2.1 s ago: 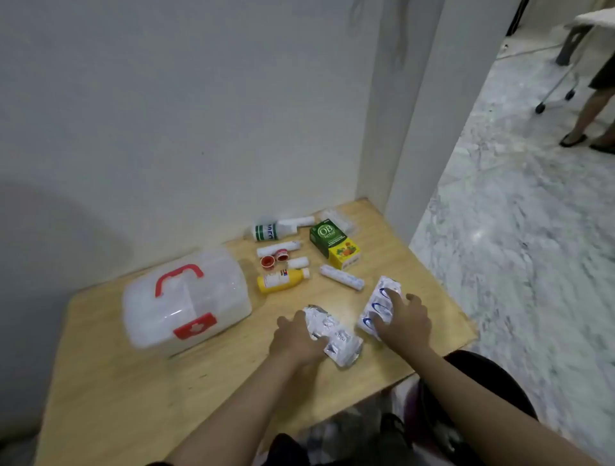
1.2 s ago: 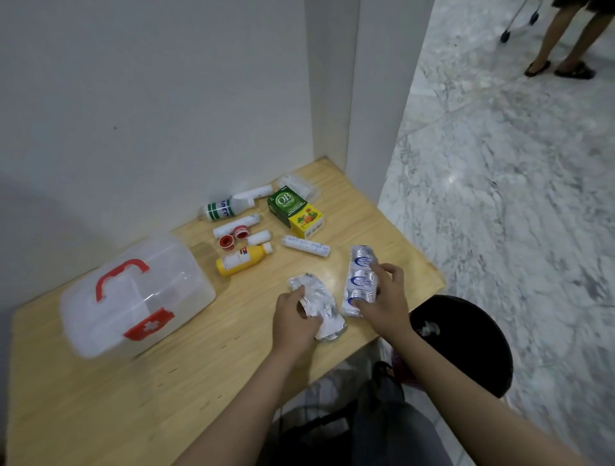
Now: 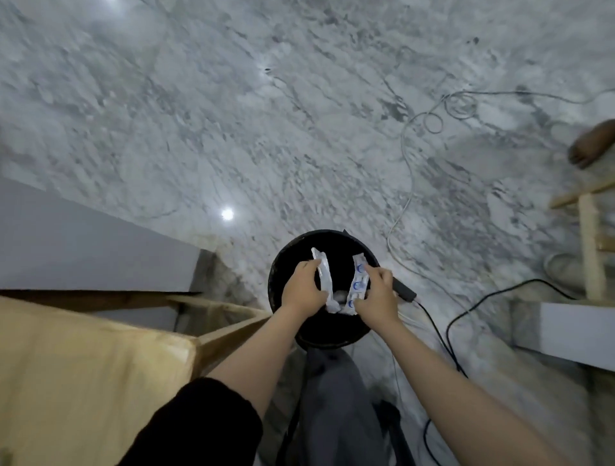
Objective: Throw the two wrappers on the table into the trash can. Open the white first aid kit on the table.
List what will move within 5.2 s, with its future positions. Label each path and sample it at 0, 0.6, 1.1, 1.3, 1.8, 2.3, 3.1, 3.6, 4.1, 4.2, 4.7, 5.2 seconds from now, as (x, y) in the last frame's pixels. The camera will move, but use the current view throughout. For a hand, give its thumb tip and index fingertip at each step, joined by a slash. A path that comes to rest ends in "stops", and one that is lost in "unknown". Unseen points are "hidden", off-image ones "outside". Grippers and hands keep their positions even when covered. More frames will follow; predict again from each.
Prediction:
crumpled silver wrapper: (325, 279) (305, 278) hidden hidden hidden hidden hidden hidden hidden hidden hidden hidden
silver wrapper with blue print: (358, 282) (326, 289) hidden hidden hidden hidden hidden hidden hidden hidden hidden hidden
left hand: (326, 290)/(318, 258) (316, 285)/(295, 258) outside outside outside outside outside unknown
right hand: (358, 300)/(364, 266) (329, 286)/(343, 260) outside outside outside outside outside outside unknown

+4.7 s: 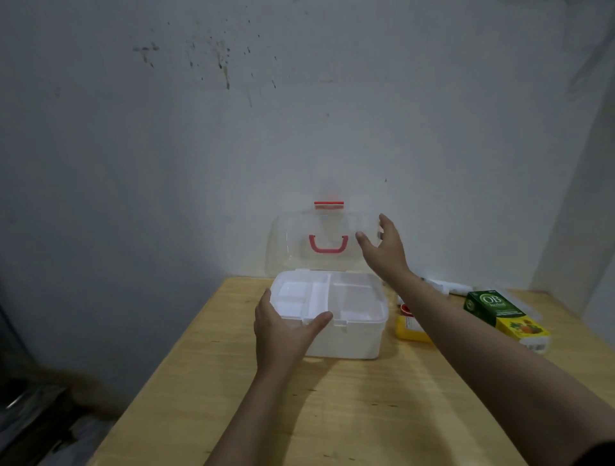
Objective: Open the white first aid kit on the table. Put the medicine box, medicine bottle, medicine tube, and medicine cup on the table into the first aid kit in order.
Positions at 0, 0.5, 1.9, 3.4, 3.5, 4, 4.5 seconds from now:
green and yellow medicine box: (506, 318) (506, 318) (416, 275) (344, 308) (344, 308) (336, 306) (339, 311)
right hand: (356, 231)/(379, 214) (427, 286)/(434, 271) (431, 278)/(424, 261) (346, 311)/(349, 306) (346, 309)/(351, 304) (338, 307)/(339, 301) (476, 289)/(479, 282)

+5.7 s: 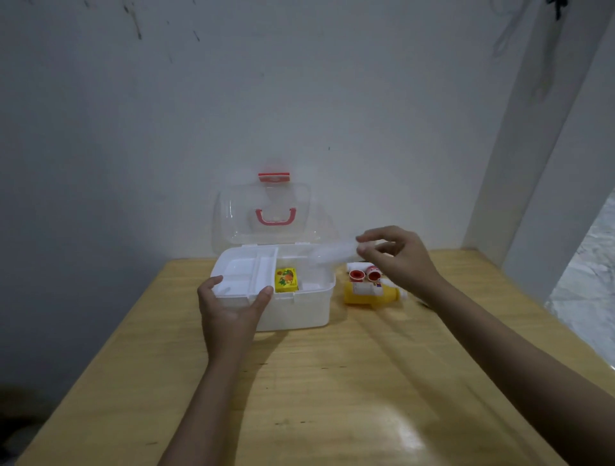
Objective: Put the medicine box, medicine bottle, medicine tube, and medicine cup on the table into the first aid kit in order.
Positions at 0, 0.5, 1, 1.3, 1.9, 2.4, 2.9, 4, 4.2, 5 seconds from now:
clear plastic packet: (335, 252) (292, 262) (286, 271) (283, 272) (282, 275) (282, 275) (282, 275) hidden hidden hidden
yellow bottle with white cap: (372, 294) (372, 294) (372, 294) (372, 294) (372, 294) (372, 294) (383, 299) (287, 280) (279, 282) (285, 280)
right hand: (360, 247)/(357, 241) (305, 263)/(307, 251) (290, 278)/(295, 267) (282, 277)/(285, 268) (340, 265)/(340, 253) (398, 307)/(398, 283) (401, 288)/(401, 288) (286, 266)/(287, 262) (277, 270)/(276, 265) (446, 312)/(446, 296)

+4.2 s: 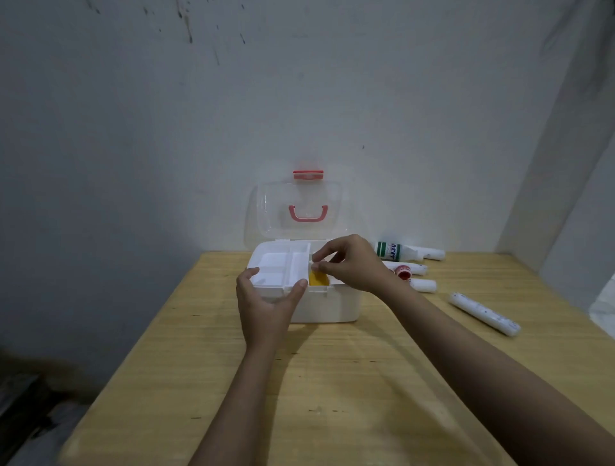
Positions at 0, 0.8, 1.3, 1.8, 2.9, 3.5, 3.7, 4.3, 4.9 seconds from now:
long white tube with printed wrapping: (484, 313) (479, 308) (460, 278) (316, 238) (296, 264) stops
white bottle with green label: (396, 252) (396, 252) (396, 252) (396, 252) (396, 252) (398, 248) (400, 246) (381, 227) (351, 271)
right hand: (313, 263)/(312, 259) (482, 315)/(481, 299) (465, 292)/(464, 285) (329, 235)/(320, 226) (388, 241)/(385, 237) (423, 258)/(417, 251) (426, 253)/(421, 246) (405, 216)/(402, 203) (352, 262)/(351, 256)

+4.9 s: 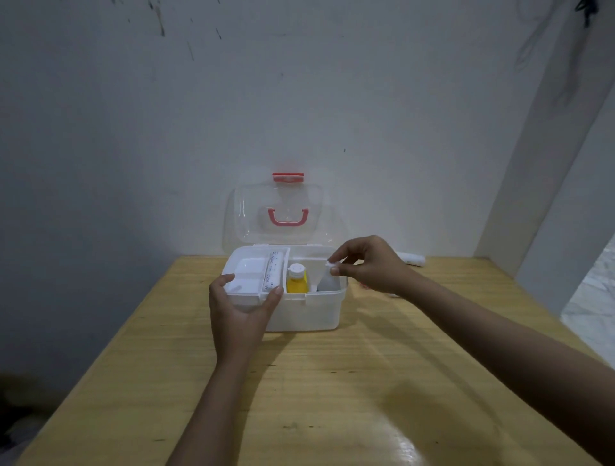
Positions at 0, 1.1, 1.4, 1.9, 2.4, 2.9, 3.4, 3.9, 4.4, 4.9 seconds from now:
white gauze roll: hidden (382, 269) (399, 264) (397, 264) (403, 237) (340, 255) (333, 257) stops
white gauze roll: (411, 258) (411, 258) (411, 258) (398, 252) (403, 224) (326, 247) (322, 255) stops
right hand: (332, 268)/(331, 262) (398, 275)/(400, 271) (414, 270)/(417, 267) (404, 269)/(407, 263) (414, 242)/(415, 228) (346, 252)/(334, 244) (331, 266)/(318, 253) (366, 259)/(365, 248) (376, 283)/(370, 267) (358, 291)/(358, 274)

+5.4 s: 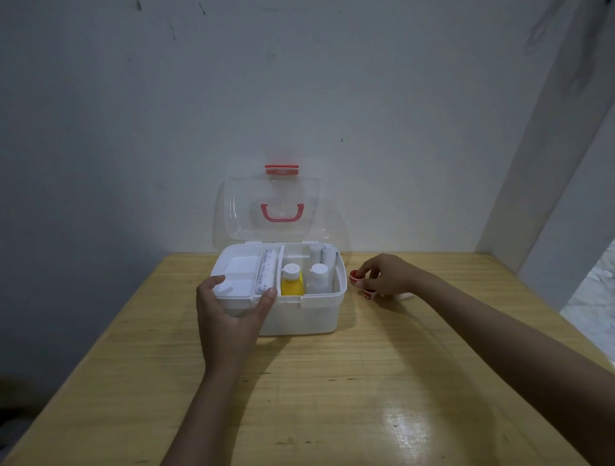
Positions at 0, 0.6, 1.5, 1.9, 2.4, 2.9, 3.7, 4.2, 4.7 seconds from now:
small red and white cup-like spool: (357, 277) (358, 280) (251, 237) (233, 256) stops
small red and white cup-like spool: (367, 291) (365, 294) (263, 250) (248, 264) stops
short white bandage roll: (405, 295) (405, 295) (405, 295) (405, 295) (405, 295) (405, 295) (400, 287) (266, 249) (229, 287)
right hand: (356, 282)/(356, 279) (366, 287)/(363, 284) (262, 241)/(257, 234) (246, 257)/(236, 253) (256, 260)/(250, 256) (285, 239)/(279, 234) (397, 289)/(399, 283) (268, 254)/(272, 241) (237, 262)/(247, 257)

